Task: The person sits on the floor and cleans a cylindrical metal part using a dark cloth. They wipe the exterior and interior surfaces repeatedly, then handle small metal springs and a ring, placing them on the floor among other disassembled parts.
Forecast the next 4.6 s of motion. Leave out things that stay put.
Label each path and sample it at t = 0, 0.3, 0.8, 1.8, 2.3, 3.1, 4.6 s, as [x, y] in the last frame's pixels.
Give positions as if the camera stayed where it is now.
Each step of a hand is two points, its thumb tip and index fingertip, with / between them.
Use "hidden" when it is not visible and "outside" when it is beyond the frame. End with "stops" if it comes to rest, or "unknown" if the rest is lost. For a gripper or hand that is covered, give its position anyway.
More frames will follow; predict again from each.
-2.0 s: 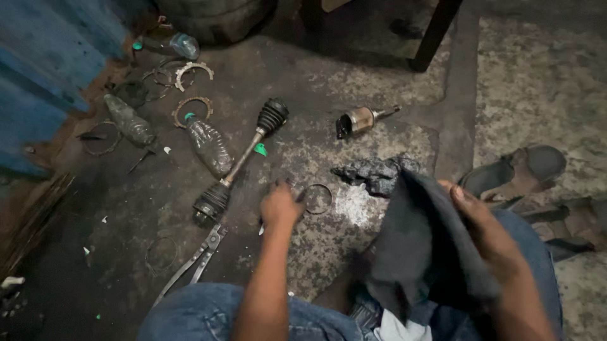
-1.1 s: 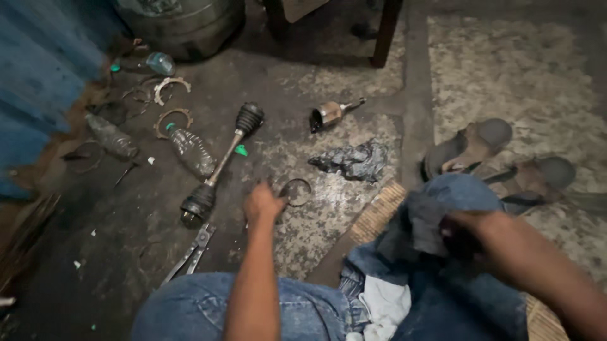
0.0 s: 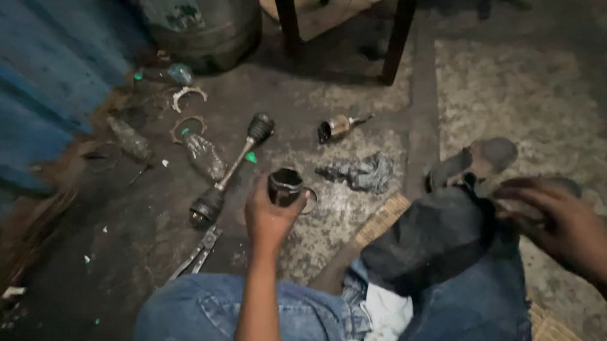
cylindrical metal joint housing: [285, 187] [290, 190] [295, 191] [301, 195] [330, 200] [308, 226] [271, 202]
dark grey cloth: [432, 237] [414, 237] [414, 235] [499, 231] [399, 198] [332, 226] [336, 201]
left hand: [307, 193]/[280, 175] [310, 198]/[284, 179] [313, 202]/[286, 182] [319, 207]/[293, 179] [344, 217]/[321, 179] [305, 228]/[311, 210] [275, 203]/[248, 186]
right hand: [501, 213]/[496, 192] [451, 245]/[433, 230] [455, 253]/[429, 241] [537, 216]/[532, 211] [453, 178]/[435, 181] [346, 280]/[349, 274] [405, 191]/[388, 183]

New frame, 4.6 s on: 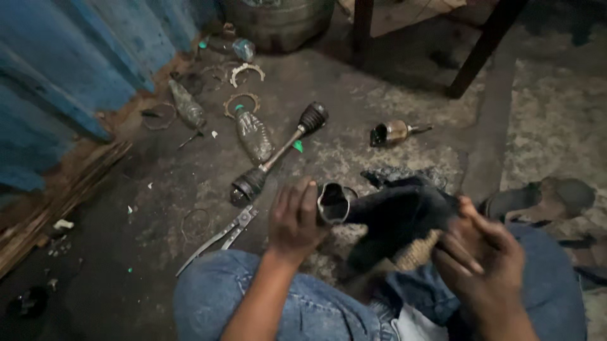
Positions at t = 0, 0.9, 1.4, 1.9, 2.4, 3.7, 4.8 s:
cylindrical metal joint housing: [332, 204] [358, 207] [378, 191] [363, 186] [372, 189] [350, 203] [327, 196]
dark grey cloth: [400, 216] [429, 234] [379, 229] [381, 228] [402, 186] [378, 236] [372, 222]
left hand: [333, 206]/[313, 183] [347, 210]/[350, 188] [378, 202]/[389, 189] [376, 193]/[386, 186] [342, 168]/[336, 168] [348, 174]/[335, 174] [306, 171]/[308, 178]
right hand: [484, 223]/[465, 210] [396, 225]/[392, 199] [377, 208]/[369, 196] [383, 217]/[380, 203] [389, 203]/[397, 179] [361, 251]/[358, 247] [359, 243]/[354, 221]

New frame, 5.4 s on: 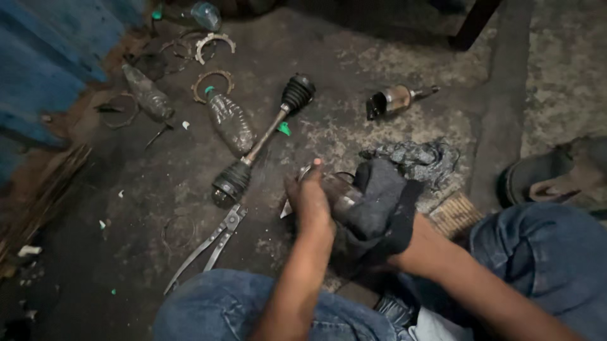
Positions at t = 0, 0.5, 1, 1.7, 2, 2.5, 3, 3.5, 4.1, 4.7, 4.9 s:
cylindrical metal joint housing: [336, 193] [344, 183] [343, 190] [313, 175] [300, 177] [315, 177] [327, 187] [326, 187] [279, 168] [327, 179] [355, 190]
dark grey cloth: [377, 210] [375, 239] [383, 225] [383, 224] [443, 217] [456, 173] [386, 234] [362, 224] [418, 198] [362, 221] [369, 238]
left hand: [317, 163]/[300, 166] [325, 151]/[317, 144] [332, 152]/[312, 152] [291, 147]/[300, 149] [273, 152]/[282, 153] [282, 152]/[301, 151] [306, 170]/[325, 167] [314, 165]/[298, 158] [231, 145]/[267, 140] [306, 157]/[325, 156] [341, 160]/[336, 148]
right hand: [375, 257]/[365, 233] [368, 264]/[353, 236] [351, 242]/[338, 205] [388, 233]/[381, 225] [436, 203]/[434, 191] [467, 171]/[489, 153] [384, 265]/[377, 252] [368, 239]/[353, 228] [433, 200]/[426, 184] [352, 199]/[339, 195] [348, 172]/[330, 173]

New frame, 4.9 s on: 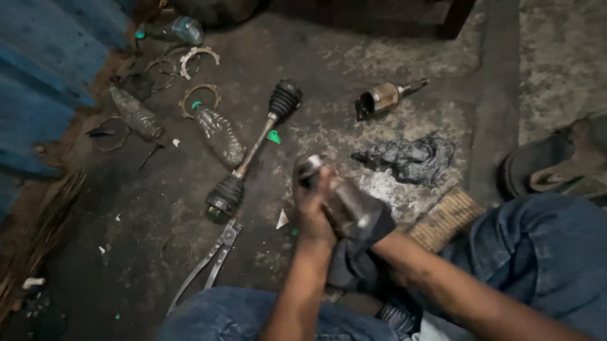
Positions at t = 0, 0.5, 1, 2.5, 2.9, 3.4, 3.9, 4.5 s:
cylindrical metal joint housing: [340, 199] [341, 198] [343, 200] [300, 199] [315, 201] [321, 196] [327, 191] [325, 192]
dark grey cloth: [362, 244] [403, 173] [376, 216] [403, 197] [365, 240] [367, 204] [350, 226] [360, 220]
left hand: [321, 170]/[317, 158] [334, 169]/[329, 142] [348, 184]/[349, 161] [260, 180]/[296, 175] [279, 182]/[316, 177] [293, 179]/[315, 175] [300, 172]/[322, 173] [296, 169]/[311, 165]
right hand: [335, 179]/[317, 181] [351, 204]/[363, 168] [348, 206]/[344, 176] [402, 212]/[400, 191] [364, 271]/[349, 247] [366, 242]/[360, 227] [368, 260]/[346, 257] [368, 272]/[339, 267]

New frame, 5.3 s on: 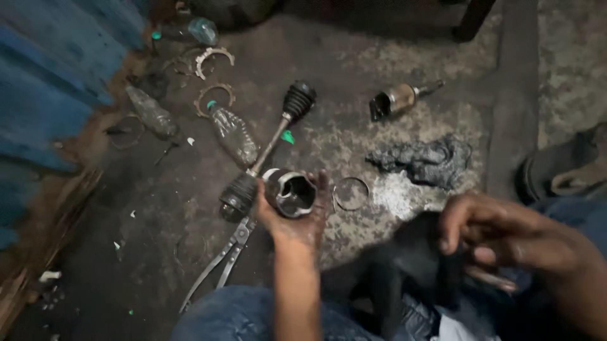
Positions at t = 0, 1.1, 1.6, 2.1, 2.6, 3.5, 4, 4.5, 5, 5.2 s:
cylindrical metal joint housing: [289, 191] [334, 197] [342, 197] [271, 187] [267, 189] [283, 185] [311, 198] [339, 196] [356, 188] [356, 182]
dark grey cloth: [408, 265] [363, 220] [377, 238] [378, 239] [403, 280] [390, 268] [383, 251] [361, 239] [385, 238] [372, 246]
left hand: [257, 181]/[286, 175] [307, 173]/[327, 178] [308, 191]/[335, 173] [230, 178]/[256, 164] [230, 179]/[266, 168] [260, 184]/[280, 154] [287, 201]/[307, 183] [325, 172]/[327, 174] [365, 166]/[343, 160] [384, 181]/[355, 165]
right hand: [491, 252]/[461, 247] [379, 243]/[381, 240] [374, 265]/[371, 266] [408, 271]/[396, 250] [409, 258]/[387, 242] [410, 248]/[376, 227] [379, 207]/[402, 204] [391, 264]/[369, 242] [379, 239]/[379, 233] [376, 252]/[379, 240]

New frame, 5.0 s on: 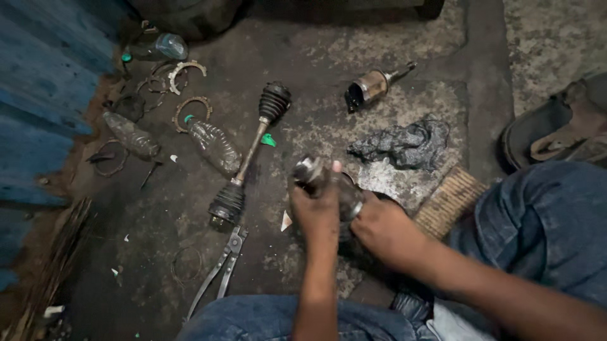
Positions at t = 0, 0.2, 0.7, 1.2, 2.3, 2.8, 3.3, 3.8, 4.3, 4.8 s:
cylindrical metal joint housing: [332, 188] [330, 183] [297, 189] [291, 186] [289, 197] [285, 189] [308, 185] [312, 181] [311, 182] [316, 182]
dark grey cloth: [370, 232] [358, 242] [322, 237] [390, 218] [350, 214] [325, 185] [344, 201] [357, 193] [360, 187] [342, 205]
left hand: [337, 165]/[317, 161] [355, 178]/[328, 165] [278, 178]/[302, 175] [314, 180]/[293, 166] [268, 187]/[286, 180] [270, 182]/[294, 173] [288, 172]/[295, 165] [303, 166]/[294, 162] [297, 166]/[296, 172] [297, 170]/[312, 170]
right hand: [364, 234]/[363, 229] [362, 247]/[363, 235] [341, 251]/[345, 237] [400, 179]/[396, 179] [356, 184]/[357, 174] [355, 245]/[351, 238] [353, 235]/[350, 242] [351, 225]/[338, 216] [363, 233]/[341, 235] [359, 200]/[345, 175]

